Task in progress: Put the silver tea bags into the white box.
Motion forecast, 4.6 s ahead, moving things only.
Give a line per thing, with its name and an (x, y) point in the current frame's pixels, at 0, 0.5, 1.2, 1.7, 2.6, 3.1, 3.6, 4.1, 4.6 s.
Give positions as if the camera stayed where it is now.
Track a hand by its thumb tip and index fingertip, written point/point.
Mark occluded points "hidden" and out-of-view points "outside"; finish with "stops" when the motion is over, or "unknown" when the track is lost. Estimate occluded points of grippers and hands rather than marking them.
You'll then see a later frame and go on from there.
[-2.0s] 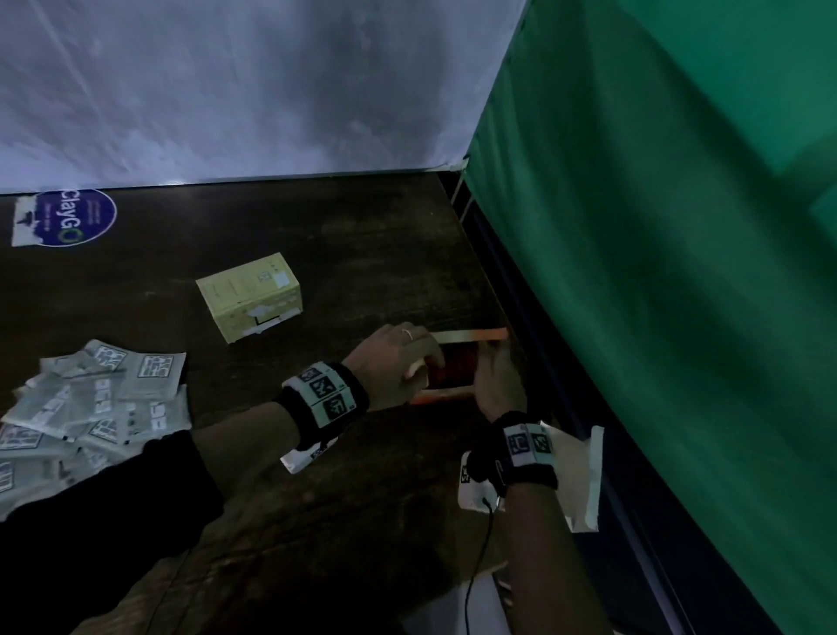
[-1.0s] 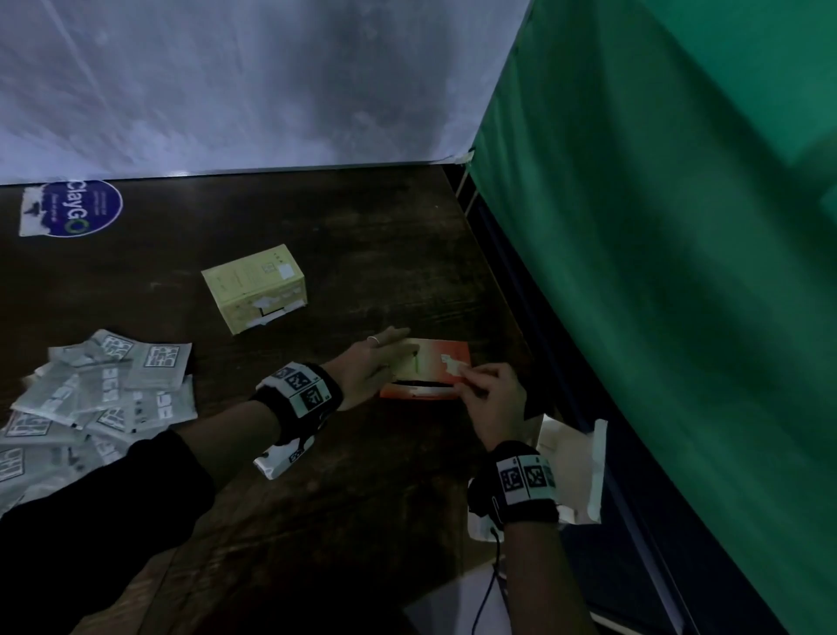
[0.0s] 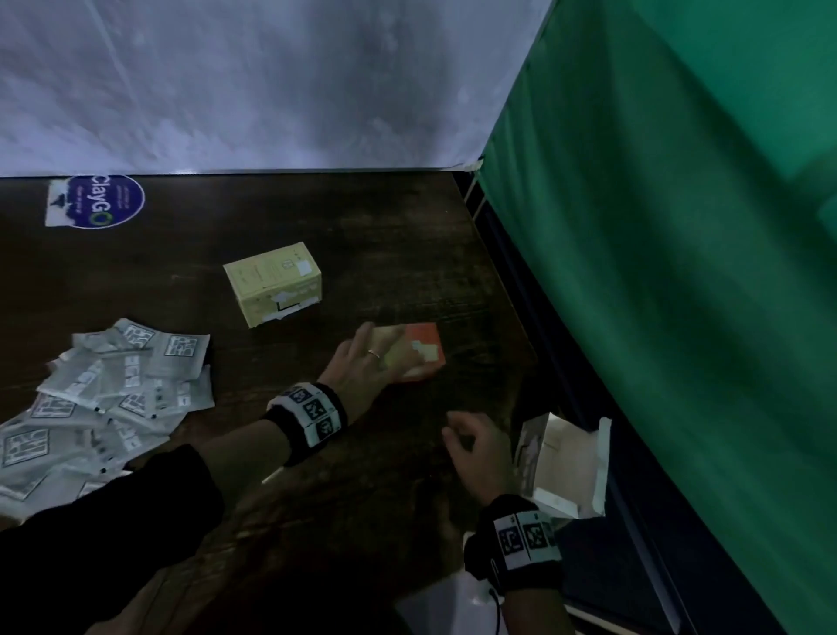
red tea box: (407, 352) (329, 316) stops
white tea box: (564, 467) (567, 470) (420, 394) stops
bunch of silver tea bags: hidden hidden (83, 467) (206, 436) (295, 443) (305, 445) (309, 433) (303, 401) (271, 420)
left hand: (377, 396)/(422, 349) (312, 365)/(323, 342) (109, 528)/(71, 395) (192, 472)/(184, 431) (275, 464)/(255, 388) (255, 475)/(260, 428) (280, 387)/(283, 400) (288, 409)/(303, 394) (261, 393)/(288, 395)
right hand: (445, 426)/(447, 410) (509, 466)/(537, 432) (363, 418)/(367, 386) (260, 471)/(284, 452) (298, 456)/(309, 450) (295, 456)/(311, 435) (309, 443)/(312, 426) (344, 391)/(333, 397) (300, 430)/(299, 421)

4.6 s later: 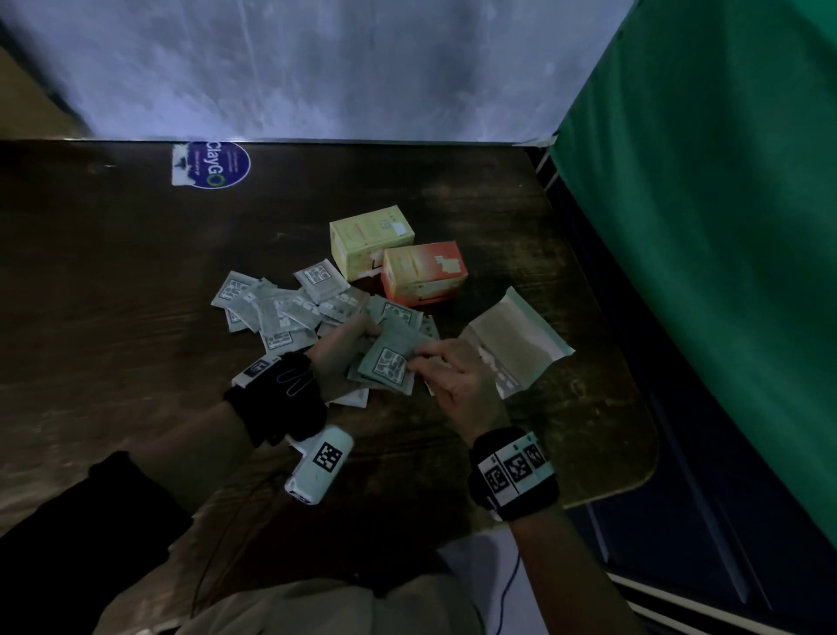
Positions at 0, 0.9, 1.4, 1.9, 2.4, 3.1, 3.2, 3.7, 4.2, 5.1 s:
white tea box: (515, 342) (515, 342) (515, 342) (515, 342) (515, 342) (515, 342) (515, 342) (532, 359) (560, 368) (559, 366)
bunch of silver tea bags: (390, 354) (405, 371) (414, 358) (414, 345) (410, 368) (453, 362) (473, 361) (526, 354) (525, 357) (521, 363)
left hand: (381, 330)/(404, 334) (414, 323)/(429, 353) (415, 357)/(427, 339) (423, 338)/(421, 312) (412, 345)/(431, 356) (468, 335)/(472, 347) (479, 333)/(480, 348) (486, 358)/(489, 333) (508, 401)/(512, 355) (307, 311)/(225, 287)
right hand: (418, 363)/(413, 357) (377, 403)/(397, 329) (390, 394)/(422, 321) (401, 364)/(430, 317) (384, 413)/(403, 318) (434, 378)/(451, 340) (450, 371)/(469, 337) (519, 353)/(531, 335) (533, 332)/(520, 352) (442, 420)/(457, 403)

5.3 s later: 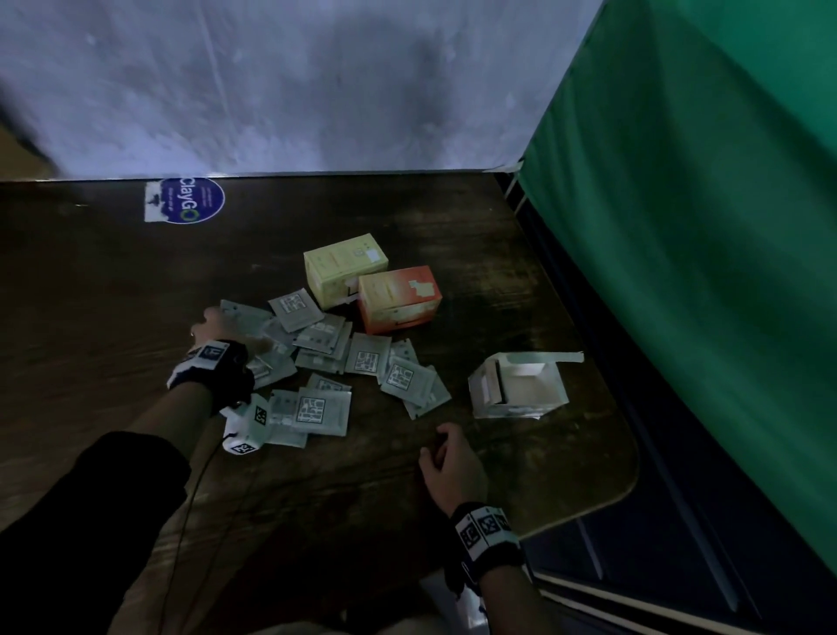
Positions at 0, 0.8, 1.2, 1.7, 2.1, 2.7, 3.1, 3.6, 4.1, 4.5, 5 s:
bunch of silver tea bags: (255, 342) (368, 355) (409, 358) (394, 366) (392, 358) (407, 352) (408, 347) (413, 348) (413, 358) (414, 346) (411, 344)
left hand: (273, 345)/(218, 322) (372, 374)/(365, 340) (398, 410)/(395, 320) (395, 327)/(407, 314) (396, 312)/(405, 296) (360, 285)/(378, 285) (405, 328)/(409, 323) (397, 326)/(409, 308) (384, 295)/(408, 304) (389, 302)/(397, 281) (374, 300)/(386, 289)
right hand: (423, 444)/(438, 425) (376, 359)/(383, 347) (428, 360)/(426, 346) (413, 376)/(401, 358) (406, 370)/(402, 357) (450, 354)/(442, 348) (431, 349)/(433, 339) (436, 352)/(432, 336) (430, 348)/(433, 331) (449, 336)/(449, 331) (437, 331)/(437, 335)

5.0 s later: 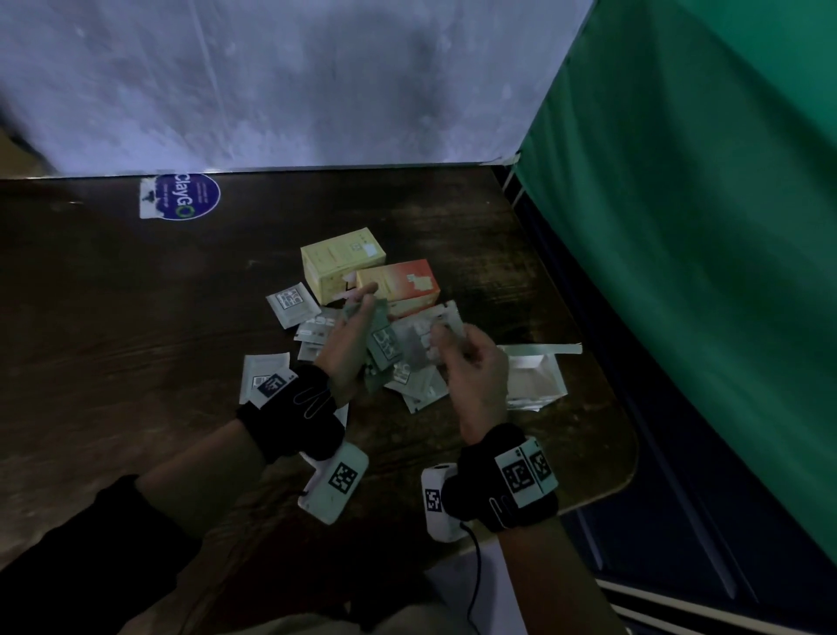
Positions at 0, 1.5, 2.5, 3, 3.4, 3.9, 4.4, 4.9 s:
white tea box: (531, 376) (527, 371) (509, 379) (516, 383) stops
bunch of silver tea bags: (409, 338) (542, 374) (495, 382) (504, 382) stops
bunch of silver tea bags: hidden (305, 391) (305, 391) (309, 392) (326, 383) (340, 388) (377, 346) (402, 360)
left hand: (372, 294)/(383, 283) (490, 405)/(520, 372) (478, 404)/(475, 352) (330, 403)/(249, 346) (333, 391)/(304, 358) (328, 387)/(317, 352) (398, 346)/(391, 335) (409, 344)/(404, 319)
right hand: (436, 324)/(435, 328) (548, 396)/(553, 371) (510, 368)/(512, 365) (393, 369)/(430, 359) (387, 372)/(406, 360) (419, 391)/(425, 387) (418, 387)/(425, 370) (431, 340)/(427, 346)

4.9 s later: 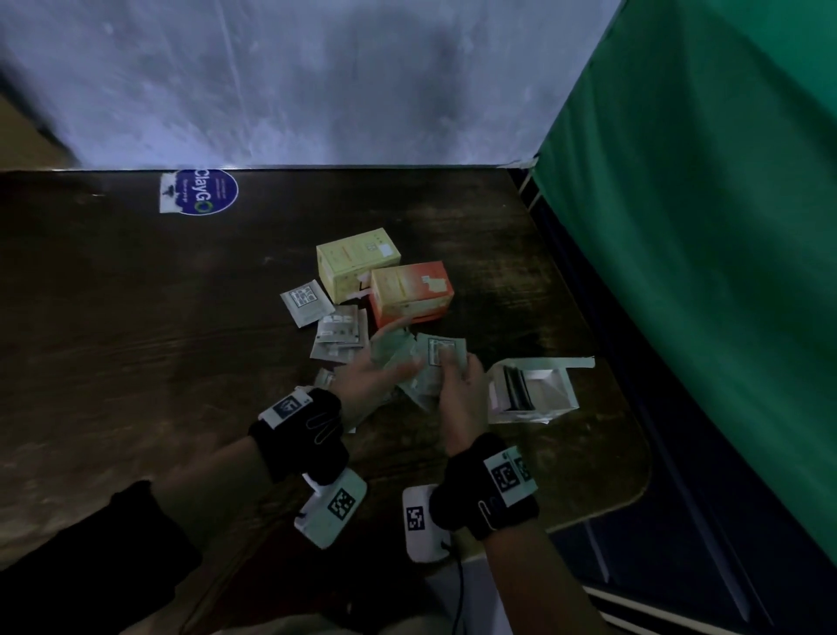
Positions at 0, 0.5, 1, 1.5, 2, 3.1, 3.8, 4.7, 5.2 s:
bunch of silver tea bags: (418, 364) (378, 372) (351, 385) (332, 395) (341, 390) (379, 354) (389, 360) (386, 368) (383, 385)
left hand: (424, 347)/(419, 321) (379, 345)/(392, 347) (370, 404)/(376, 379) (339, 418)/(294, 379) (337, 411)/(327, 371) (357, 320)/(374, 336) (374, 319)/(389, 328) (388, 351)/(394, 355) (393, 327)/(417, 347)
right hand: (445, 344)/(440, 349) (369, 390)/(406, 343) (371, 437)/(377, 358) (345, 393)/(364, 369) (347, 410)/(357, 376) (398, 365)/(400, 351) (389, 359)/(402, 322) (416, 329)/(418, 332) (368, 428)/(385, 326)

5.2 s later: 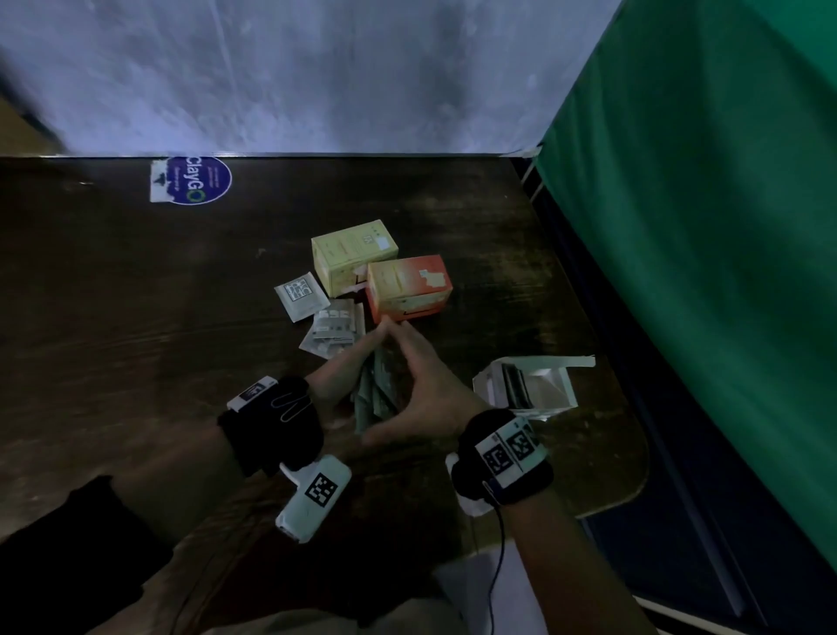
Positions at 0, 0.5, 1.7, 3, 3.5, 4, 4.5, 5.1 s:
white tea box: (527, 388) (527, 388) (536, 370) (543, 380) (542, 389) (534, 394) stops
bunch of silver tea bags: (375, 390) (389, 383) (555, 383) (548, 388) (526, 386) (538, 392) stops
bunch of silver tea bags: (323, 317) (323, 317) (323, 317) (323, 317) (323, 317) (324, 320) (322, 341) (360, 365)
left hand: (388, 325)/(413, 345) (403, 346)/(420, 370) (502, 410)/(534, 390) (529, 388)/(561, 369) (494, 404)/(519, 378) (340, 298)/(281, 277) (364, 375)/(342, 324) (362, 360)/(370, 335)
right hand: (361, 429)/(380, 323) (368, 424)/(381, 339) (551, 386)/(574, 364) (540, 402)/(571, 380) (541, 381)/(539, 371) (425, 435)/(434, 409) (427, 434)/(437, 406) (413, 392)/(423, 372)

